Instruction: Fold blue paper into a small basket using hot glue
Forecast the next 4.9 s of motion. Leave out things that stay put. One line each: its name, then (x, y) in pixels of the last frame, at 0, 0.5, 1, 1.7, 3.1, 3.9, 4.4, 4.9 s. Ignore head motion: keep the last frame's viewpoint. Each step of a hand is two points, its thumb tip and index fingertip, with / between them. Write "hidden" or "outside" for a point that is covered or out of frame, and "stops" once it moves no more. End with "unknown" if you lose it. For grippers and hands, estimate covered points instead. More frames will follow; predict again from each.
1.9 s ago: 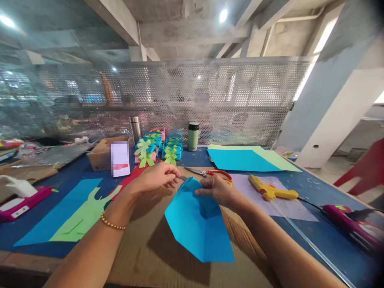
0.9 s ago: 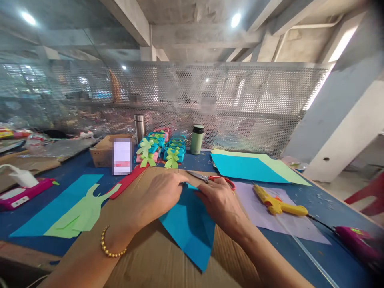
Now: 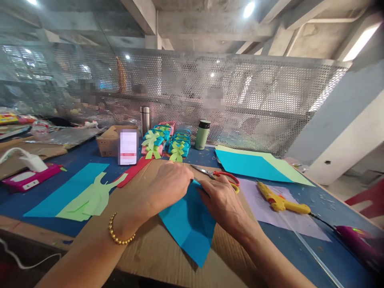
creased blue paper basket piece: (191, 222) (190, 226) (190, 228) (193, 228) (204, 210) (198, 226) (200, 218) (204, 218)
left hand: (184, 179)/(184, 188) (183, 180)/(181, 190) (185, 180)/(182, 190) (188, 183)/(191, 190) (206, 170)/(207, 170) (188, 177)/(194, 183) (193, 178)/(195, 182) (205, 181)/(214, 166)
right hand: (204, 186)/(203, 195) (195, 186)/(202, 200) (195, 186)/(201, 197) (197, 187)/(201, 199) (208, 182)/(215, 191) (213, 185)/(208, 195) (214, 183)/(211, 196) (215, 182)/(214, 194)

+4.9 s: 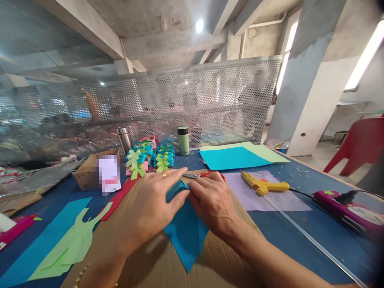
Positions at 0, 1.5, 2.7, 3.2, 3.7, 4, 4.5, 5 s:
creased blue paper basket piece: (186, 226) (198, 243) (203, 250) (201, 248) (195, 261) (193, 273) (194, 280) (191, 261)
left hand: (180, 188)/(186, 171) (182, 197)/(179, 197) (182, 194)/(179, 202) (182, 193)/(181, 202) (188, 198)/(184, 201) (182, 210)/(175, 221) (181, 214)/(174, 224) (174, 208)/(165, 214)
right hand: (191, 185)/(194, 198) (184, 194)/(189, 205) (183, 205)/(198, 210) (185, 197)/(196, 203) (185, 211)/(196, 214) (188, 221)/(192, 227) (182, 227)/(183, 228) (194, 217)/(197, 219)

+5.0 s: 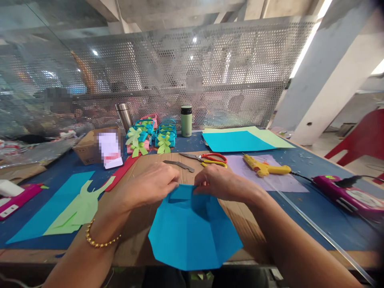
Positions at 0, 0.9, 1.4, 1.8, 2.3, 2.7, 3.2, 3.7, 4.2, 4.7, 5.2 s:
creased blue paper basket piece: (192, 228) (187, 232) (187, 233) (186, 233) (178, 229) (178, 230) (176, 230) (182, 235) (180, 230) (182, 232) (183, 234)
left hand: (177, 184)/(168, 188) (182, 189)/(174, 194) (184, 192)/(175, 196) (184, 193)/(174, 195) (181, 190)/(170, 193) (180, 190)/(170, 194) (177, 190)/(171, 198) (184, 192)/(174, 198) (181, 194)/(179, 200) (180, 192)/(174, 197) (176, 194)/(169, 198)
right hand: (196, 193)/(198, 194) (194, 195)/(199, 194) (193, 195)/(199, 196) (190, 198)/(198, 198) (187, 201)/(205, 196) (188, 203)/(204, 196) (191, 198)/(202, 199) (186, 196)/(192, 197) (188, 194)/(192, 200) (189, 196)/(195, 200) (191, 197)/(199, 201)

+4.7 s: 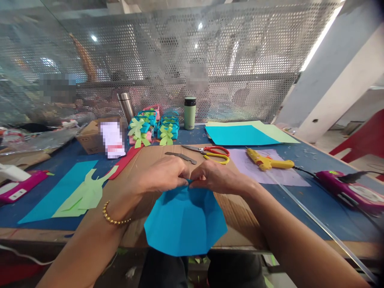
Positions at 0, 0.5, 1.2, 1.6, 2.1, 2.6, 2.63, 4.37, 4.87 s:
creased blue paper basket piece: (185, 219) (186, 221) (187, 221) (188, 223) (190, 230) (206, 231) (205, 230) hidden hidden
left hand: (184, 182)/(177, 186) (180, 184)/(173, 187) (180, 188)/(169, 185) (168, 187)/(166, 190) (187, 188)/(179, 195) (190, 190)/(175, 185) (190, 189)/(175, 184) unknown
right hand: (192, 186)/(198, 190) (194, 187)/(202, 191) (196, 186)/(204, 192) (196, 186)/(203, 192) (194, 189)/(194, 194) (192, 191)/(207, 194) (193, 184)/(206, 190) (290, 173)/(280, 171) (270, 167)/(269, 161)

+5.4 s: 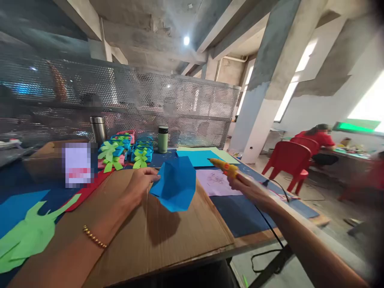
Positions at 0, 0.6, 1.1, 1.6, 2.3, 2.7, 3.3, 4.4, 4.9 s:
creased blue paper basket piece: (175, 184) (174, 186) (179, 188) (180, 191) (180, 191) (180, 189) (177, 193) (174, 188) (174, 201)
yellow hot glue gun: (227, 169) (197, 179) (202, 182) (201, 183) (201, 182) (204, 181) (204, 184) (237, 168) (229, 176)
left hand: (163, 177)/(157, 179) (167, 175)/(161, 176) (173, 175)/(166, 177) (173, 176)/(167, 177) (172, 176)/(167, 176) (173, 176)/(166, 177) (168, 177)/(162, 178) (162, 178)/(157, 178) (162, 183)/(161, 182)
right hand: (229, 178)/(224, 182) (194, 184)/(192, 193) (201, 182)/(195, 196) (197, 184)/(196, 198) (198, 184)/(200, 202) (202, 184)/(200, 199) (204, 189)/(200, 204) (237, 173)/(237, 183) unknown

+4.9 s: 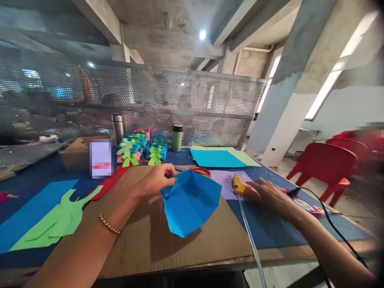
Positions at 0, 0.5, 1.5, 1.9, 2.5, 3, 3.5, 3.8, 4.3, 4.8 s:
creased blue paper basket piece: (190, 202) (186, 228) (188, 226) (185, 230) (183, 228) (186, 231) (183, 230) (182, 230) (186, 239) (187, 241)
yellow hot glue gun: (252, 180) (242, 187) stops
left hand: (177, 181)/(176, 181) (181, 193)/(183, 199) (177, 202)/(173, 202) (174, 203)/(168, 199) (177, 199)/(170, 199) (178, 201)/(168, 199) (176, 205)/(167, 199) (176, 207)/(167, 201) (177, 208)/(169, 201) (178, 211)/(171, 206)

